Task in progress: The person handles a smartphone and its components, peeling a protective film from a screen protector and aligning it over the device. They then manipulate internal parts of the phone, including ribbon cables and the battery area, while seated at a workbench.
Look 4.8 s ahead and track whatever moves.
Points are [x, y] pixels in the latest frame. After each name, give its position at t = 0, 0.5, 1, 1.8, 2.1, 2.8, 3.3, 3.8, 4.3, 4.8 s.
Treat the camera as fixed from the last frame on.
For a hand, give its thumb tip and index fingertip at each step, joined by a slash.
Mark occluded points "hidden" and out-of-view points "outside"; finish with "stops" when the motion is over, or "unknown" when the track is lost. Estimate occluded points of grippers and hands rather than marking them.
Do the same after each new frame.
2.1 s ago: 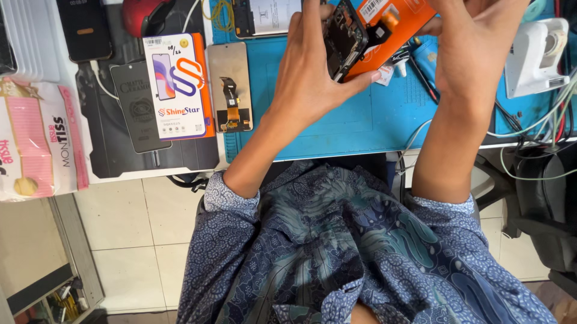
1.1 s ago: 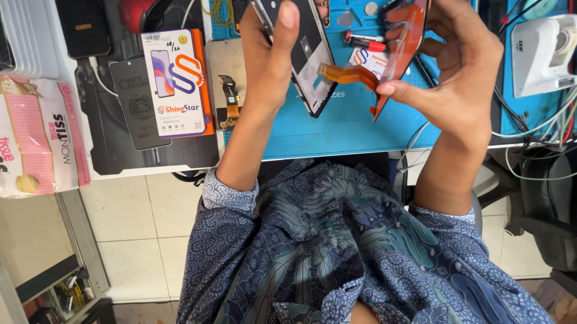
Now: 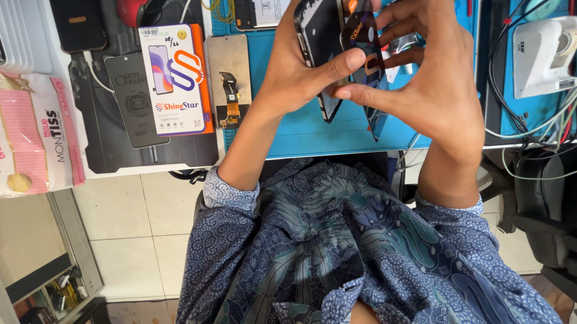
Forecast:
black phone frame: [322, 47] [326, 48] [324, 52] [347, 81] [347, 81] [344, 101] [348, 85] [351, 68] [351, 71] [355, 80]
ShineStar replacement screen with ribbon cable: [368, 59] [370, 68] [364, 69] [368, 93] [369, 93] [362, 103] [371, 79] [383, 63] [371, 73] [376, 79]
left hand: [358, 59]/[344, 5] [355, 64]/[342, 11] [354, 57]/[349, 13] [376, 43]/[393, 48] [384, 36]/[397, 45] [379, 18]/[397, 24] [357, 161]/[337, 1] [363, 140]/[336, 16] [365, 134]/[340, 18] [364, 137]/[347, 30]
right hand: [343, 95]/[393, 8] [345, 95]/outside [350, 93]/[409, 7] [393, 113]/[340, 103] [400, 113]/[350, 101] [371, 108]/[339, 87] [370, 122]/[370, 22] [374, 127]/[390, 14] [375, 125]/[382, 30] [381, 128]/[382, 31]

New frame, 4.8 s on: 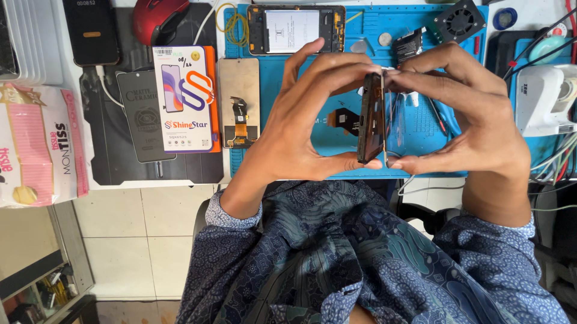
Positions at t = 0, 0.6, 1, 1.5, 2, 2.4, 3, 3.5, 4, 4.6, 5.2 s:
black phone frame: [370, 117] [366, 117] [362, 116] [358, 117] [347, 118] [343, 118] [338, 117] [336, 115] [334, 116] [332, 113] [329, 113]
ShineStar replacement screen with ribbon cable: [389, 117] [386, 117] [383, 115] [383, 117] [377, 121] [376, 121] [374, 118] [373, 116] [372, 117] stops
left hand: [375, 170]/[366, 72] [370, 161]/[365, 71] [372, 166]/[359, 70] [374, 167]/[359, 69] [368, 177]/[360, 71] [361, 176]/[355, 73] [357, 174]/[356, 68] [359, 169]/[352, 64] [358, 169]/[347, 66] [357, 166]/[347, 63] [356, 169]/[347, 61]
right hand: [392, 162]/[398, 75] [385, 163]/[390, 75] [386, 160]/[393, 75] [378, 158]/[393, 77] [378, 167]/[385, 104] [378, 173]/[382, 108] [376, 166]/[371, 116] [375, 166]/[369, 114] [371, 163]/[367, 114] [370, 161]/[361, 114] [367, 164]/[356, 118]

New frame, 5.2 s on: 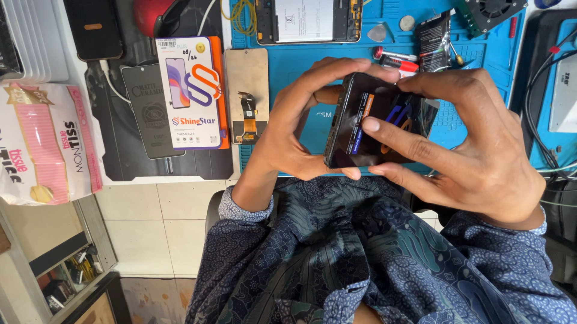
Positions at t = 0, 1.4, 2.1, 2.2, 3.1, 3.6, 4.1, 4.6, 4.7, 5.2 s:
black phone frame: [337, 120] [337, 122] [334, 125] [334, 124] [333, 120] [331, 116] [332, 101] [357, 82] [357, 86] [381, 126]
ShineStar replacement screen with ribbon cable: [382, 121] [382, 124] [379, 126] [379, 126] [377, 121] [376, 117] [373, 111] [387, 106] [377, 107] [386, 128]
left hand: [366, 179]/[359, 63] [365, 179]/[363, 71] [362, 181]/[361, 73] [363, 180]/[362, 72] [364, 175]/[363, 63] [362, 173]/[359, 62] [357, 171]/[355, 50] [355, 104]/[342, 55] [341, 85]/[335, 53] [358, 86]/[364, 62]
right hand: [379, 172]/[368, 125] [378, 169]/[364, 126] [374, 167]/[360, 128] [373, 167]/[361, 127] [370, 167]/[356, 125] [368, 166]/[356, 119] [354, 159]/[355, 108] [357, 139]/[374, 87] [354, 143]/[372, 84] [390, 138]/[425, 70]

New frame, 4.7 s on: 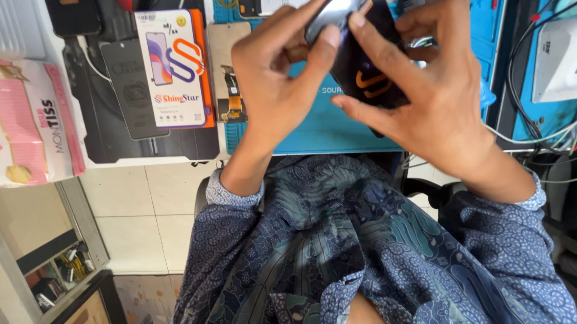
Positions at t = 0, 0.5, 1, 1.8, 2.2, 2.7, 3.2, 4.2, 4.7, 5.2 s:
black phone frame: [347, 36] [373, 79] [370, 82] [364, 67] [365, 73] [372, 87] [368, 95] outside [375, 40] [361, 62]
ShineStar replacement screen with ribbon cable: [368, 59] [378, 81] [371, 84] [366, 70] [367, 76] [372, 94] [367, 101] outside [378, 44] [359, 70]
left hand: [330, 36]/outside [348, 36]/[353, 7] [346, 41]/[351, 14] [345, 34]/[350, 7] [344, 40]/[350, 8] [356, 53]/[369, 24] [355, 50]/[368, 35] [341, 39]/[330, 10] [347, 34]/[341, 10] [352, 54]/[350, 30]
right hand: [345, 102]/[363, 29] [382, 87]/[418, 6] [434, 28]/outside [390, 44]/[405, 37] outside [418, 40]/outside [391, 47]/[401, 24] outside [429, 38]/outside [407, 42]/[420, 21]

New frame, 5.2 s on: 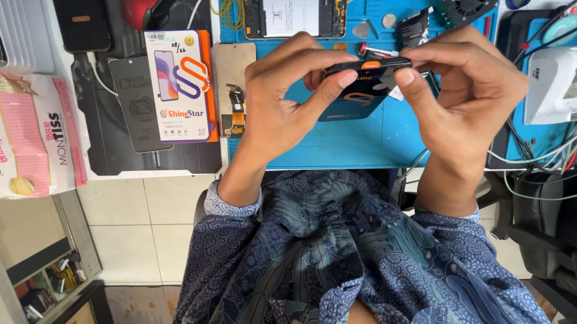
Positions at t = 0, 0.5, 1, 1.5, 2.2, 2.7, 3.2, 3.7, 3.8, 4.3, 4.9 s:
black phone frame: [361, 83] [354, 80] [346, 78] [346, 78] [347, 87] [344, 87] [344, 84] [347, 76] [348, 75] [347, 73] [349, 83]
ShineStar replacement screen with ribbon cable: [358, 90] [353, 85] [343, 85] [343, 83] [345, 90] [344, 90] [344, 85] [347, 78] [348, 77] [347, 74] [348, 85]
left hand: [352, 76]/[351, 55] [348, 77]/[348, 58] [342, 76]/[339, 57] [341, 76]/[339, 58] [340, 76]/[343, 59] [333, 75]/[333, 55] [318, 90]/[329, 46] [318, 102]/[338, 30] [316, 105]/[338, 28] [315, 114]/[337, 24] [325, 69]/[335, 46]
right hand: [402, 66]/[413, 49] [380, 70]/[392, 53] [359, 79]/[362, 68] [360, 77]/[378, 61] [368, 74]/[371, 63] [378, 61]/[371, 58] [368, 78]/[374, 51] [362, 99]/[381, 68] [362, 101]/[384, 70] [358, 113]/[376, 74] [387, 54]/[405, 35]

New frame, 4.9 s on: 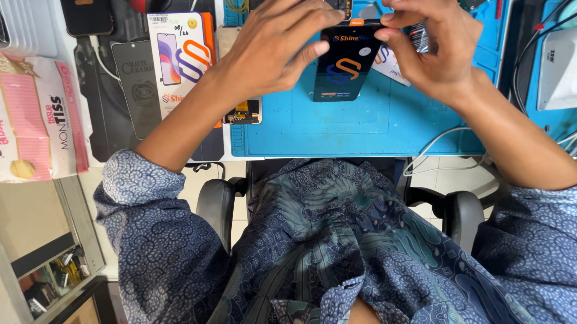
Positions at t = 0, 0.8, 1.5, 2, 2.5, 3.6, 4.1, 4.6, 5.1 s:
black phone frame: [345, 61] [344, 56] [344, 60] [342, 69] [342, 72] [348, 49] [344, 52] [358, 51] [363, 71]
ShineStar replacement screen with ribbon cable: [345, 63] [344, 58] [344, 62] [342, 72] [342, 74] [348, 51] [344, 54] [358, 53] [377, 68]
left hand: [321, 47]/[330, 22] [316, 99]/[329, 3] [320, 49]/[324, 22] [333, 45]/[321, 37] [331, 54]/[322, 40] [334, 101]/outside [311, 110]/[335, 4] [324, 102]/outside [336, 83]/[373, 55]
right hand: [385, 31]/[402, 7] [355, 99]/[363, 58] [378, 41]/[389, 8] [364, 40]/[376, 23] [373, 43]/[379, 30] [344, 99]/[368, 48] [350, 84]/[390, 21] [378, 53]/[385, 43] [396, 62]/[397, 49]

